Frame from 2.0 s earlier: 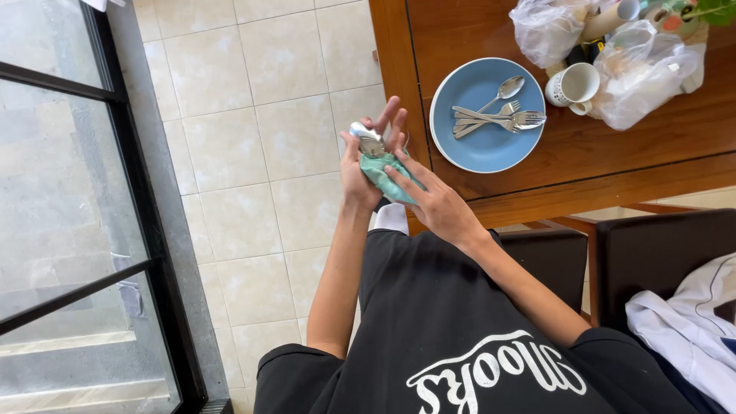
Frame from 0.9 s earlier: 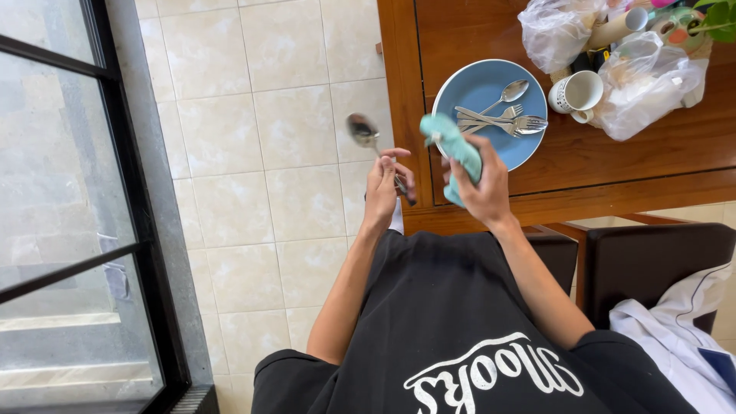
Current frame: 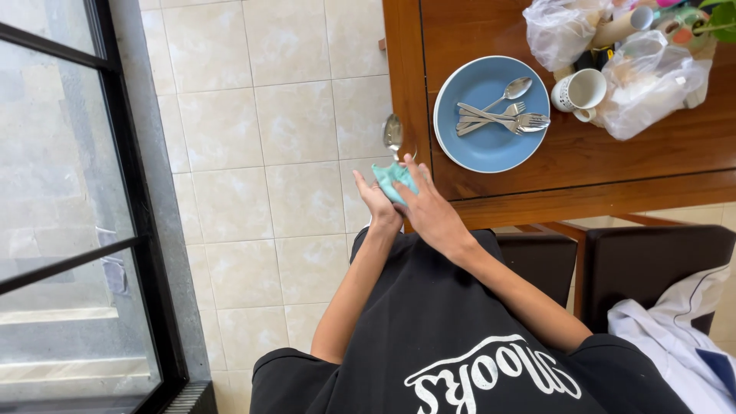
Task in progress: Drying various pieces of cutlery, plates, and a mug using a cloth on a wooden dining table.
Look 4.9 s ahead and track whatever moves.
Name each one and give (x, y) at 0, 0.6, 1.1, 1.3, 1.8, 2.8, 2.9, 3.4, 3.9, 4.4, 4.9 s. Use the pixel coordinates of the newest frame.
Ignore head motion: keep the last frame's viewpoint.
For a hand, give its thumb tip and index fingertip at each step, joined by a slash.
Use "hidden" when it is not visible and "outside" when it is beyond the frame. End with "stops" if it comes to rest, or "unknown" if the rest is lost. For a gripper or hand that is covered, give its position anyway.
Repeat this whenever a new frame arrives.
mint green cloth: (394, 183) (418, 175) (412, 180) (427, 197) (570, 210) (657, 183) (654, 181) (649, 178) (636, 177) (603, 186) (484, 150)
steel spoon: (397, 159) (385, 142) (382, 146) (379, 141) (521, 181) (570, 175) stops
steel fork: (489, 116) (489, 116) (489, 116) (489, 116) (489, 116) (489, 116) (489, 116) (489, 116) (493, 121) (478, 135) (461, 151)
left hand: (352, 173)/(396, 164) (382, 142)/(392, 145) (378, 147)/(389, 147) (377, 138)/(388, 140) (529, 182)/(531, 182) (579, 177)/(568, 179) (579, 178)/(567, 179) (508, 119)/(512, 113) (504, 122)/(507, 117) (507, 127)/(507, 125) (477, 166)/(477, 182)
right hand: (402, 206)/(394, 182) (431, 200)/(412, 170) (430, 202)/(407, 174) (432, 219)/(424, 194) (593, 198)/(572, 195) (684, 165)/(650, 162) (680, 164)/(646, 160) (672, 160)/(641, 157) (657, 160)/(627, 156) (629, 173)/(603, 167) (490, 166)/(492, 141)

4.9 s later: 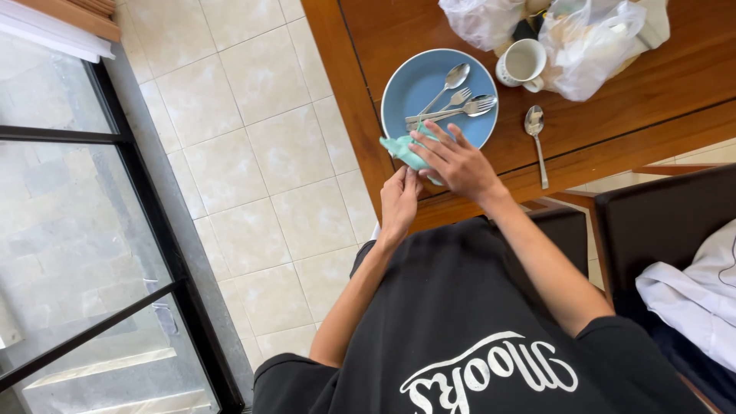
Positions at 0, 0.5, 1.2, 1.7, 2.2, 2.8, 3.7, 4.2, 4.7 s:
mint green cloth: (409, 152) (371, 144) (377, 148) (367, 155) (383, 150) (365, 156) (409, 176) (470, 192) (479, 188)
steel fork: (407, 152) (386, 174) (393, 174) (383, 182) (376, 168) (386, 157) (403, 140) (456, 156) (462, 147)
left hand: (414, 167)/(419, 182) (374, 185)/(388, 197) (382, 184)/(395, 195) (368, 182)/(376, 194) (361, 174)/(368, 187) (360, 167)/(365, 168) (395, 165)/(397, 157) (451, 159)/(452, 171) (458, 109)/(473, 127)
right hand: (421, 165)/(413, 142) (378, 154)/(371, 136) (389, 169)/(374, 153) (379, 175)/(369, 158) (388, 137)/(387, 133) (366, 157)/(365, 135) (407, 168)/(403, 151) (470, 184)/(465, 169) (471, 194)/(476, 174)

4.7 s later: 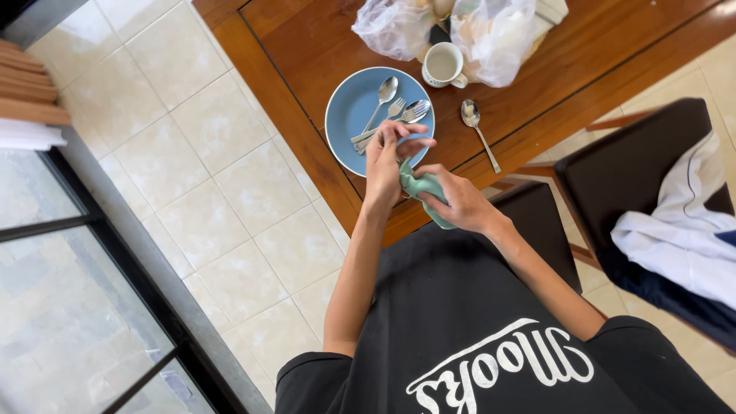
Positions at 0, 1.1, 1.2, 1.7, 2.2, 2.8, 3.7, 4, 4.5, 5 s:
mint green cloth: (424, 191) (407, 195) (407, 172) (296, 170) (308, 178) (332, 190) (443, 190) (454, 180) (470, 165) (486, 155)
steel fork: (403, 155) (351, 167) (343, 173) (329, 196) (327, 190) (342, 198) (358, 204) (364, 208) stops
left hand: (385, 124)/(403, 137) (355, 165)/(374, 158) (342, 171)/(357, 162) (294, 207)/(318, 187) (286, 209)/(325, 198) (316, 210)/(339, 206) (359, 206)/(358, 207) (366, 207)/(362, 212) (371, 173)/(359, 170) (387, 128)/(377, 115)
right hand: (419, 198)/(418, 179) (395, 191)/(388, 175) (402, 173)/(398, 162) (312, 187)/(297, 165) (336, 190)/(309, 179) (355, 200)/(329, 188) (448, 174)/(437, 166) (458, 164)/(447, 156) (475, 148)/(462, 144) (494, 137)/(478, 134)

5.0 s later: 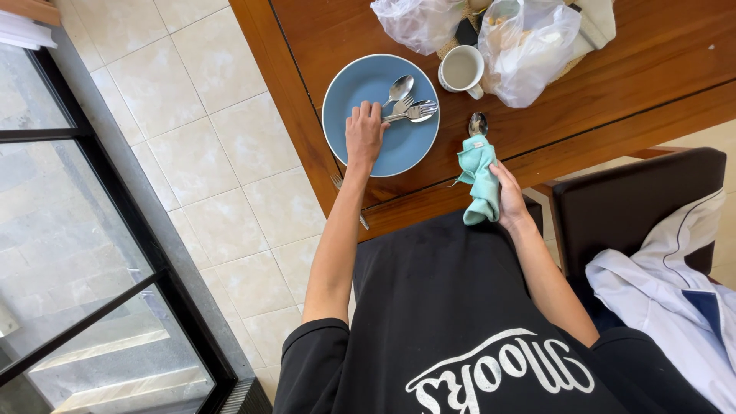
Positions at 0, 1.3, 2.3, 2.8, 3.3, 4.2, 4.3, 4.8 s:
mint green cloth: (481, 179) (422, 124) (330, 177) (305, 199) (313, 163) (297, 169) (293, 189) (286, 213)
steel fork: (396, 117) (425, 146) (340, 173) (312, 194) (310, 192) (303, 186) (306, 175) (298, 179)
left hand: (387, 125)/(378, 110) (419, 163)/(421, 163) (336, 197)/(343, 192) (284, 210)/(297, 203) (284, 205)/(303, 203) (269, 200)/(310, 196) (271, 199)/(308, 199) (254, 205)/(286, 189)
right hand: (493, 164)/(479, 154) (445, 127)/(419, 119) (355, 175)/(324, 168) (321, 208)/(298, 192) (320, 154)/(310, 142) (311, 191)/(293, 176) (314, 210)/(286, 200) (302, 224)/(275, 216)

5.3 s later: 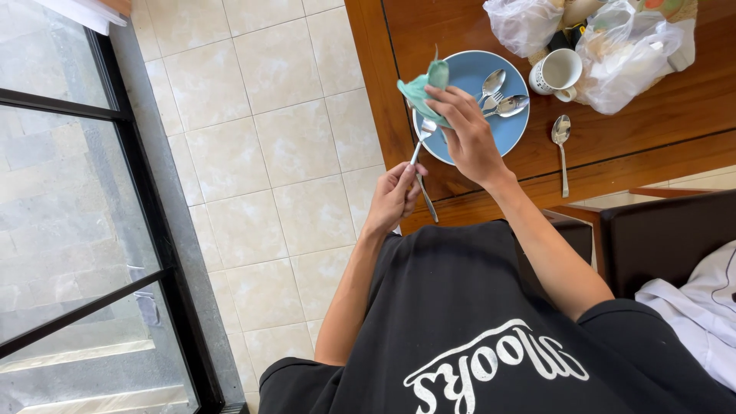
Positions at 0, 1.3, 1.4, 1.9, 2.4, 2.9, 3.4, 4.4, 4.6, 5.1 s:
mint green cloth: (425, 94) (413, 129) (405, 134) (406, 172) (388, 139) (423, 196) (434, 206) (392, 130) (392, 162) (406, 177)
steel fork: (416, 152) (410, 169) (406, 171) (382, 146) (404, 145) (399, 147) (423, 162) (384, 158) (376, 157) (376, 161)
left hand: (411, 166)/(423, 176) (367, 165)/(419, 168) (361, 163)/(413, 166) (346, 168)/(393, 144) (359, 164)/(407, 151) (361, 164)/(404, 164) (371, 153)/(414, 146) (370, 141)/(391, 126) (347, 134)/(371, 110) (336, 129)/(359, 108)
right hand: (437, 121)/(428, 101) (421, 157)/(403, 134) (414, 166)/(395, 144) (416, 199)/(391, 186) (408, 154)/(393, 133) (417, 167)/(404, 157) (420, 182)/(413, 179) (405, 167)/(376, 146) (424, 189)/(390, 167) (427, 198)/(403, 179)

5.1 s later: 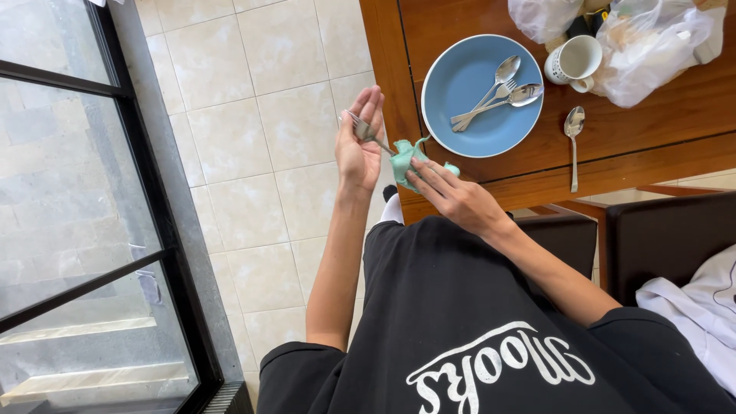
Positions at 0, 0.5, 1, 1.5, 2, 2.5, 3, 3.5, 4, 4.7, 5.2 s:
mint green cloth: (413, 164) (411, 172) (433, 182) (501, 211) (562, 169) (544, 188) (547, 195) (576, 182) (571, 79) (512, 96) (467, 131)
steel fork: (383, 146) (377, 152) (410, 164) (442, 180) (413, 186) (422, 184) (423, 182) (423, 182) (423, 182) (423, 182) hidden
steel spoon: (497, 105) (497, 105) (497, 105) (497, 105) (497, 105) (497, 105) (497, 105) (502, 108) (539, 129) (506, 134) (453, 142)
left hand: (342, 112)/(367, 90) (329, 118)/(353, 98) (373, 131)/(396, 116) (427, 159)/(428, 159) (414, 174)/(412, 178) (419, 164)/(414, 173) (494, 115)/(491, 110) (493, 108)/(491, 111) (545, 132)/(548, 131) (509, 140)/(514, 142) (455, 164)/(458, 161)
right hand: (433, 186)/(410, 167) (433, 194)/(411, 175) (452, 200)/(430, 181) (504, 204)/(499, 187) (600, 139)/(564, 134) (584, 169)/(548, 159) (579, 179)/(553, 170) (606, 162)/(582, 157) (574, 108)/(567, 82) (513, 112)/(503, 101) (453, 160)/(450, 149)

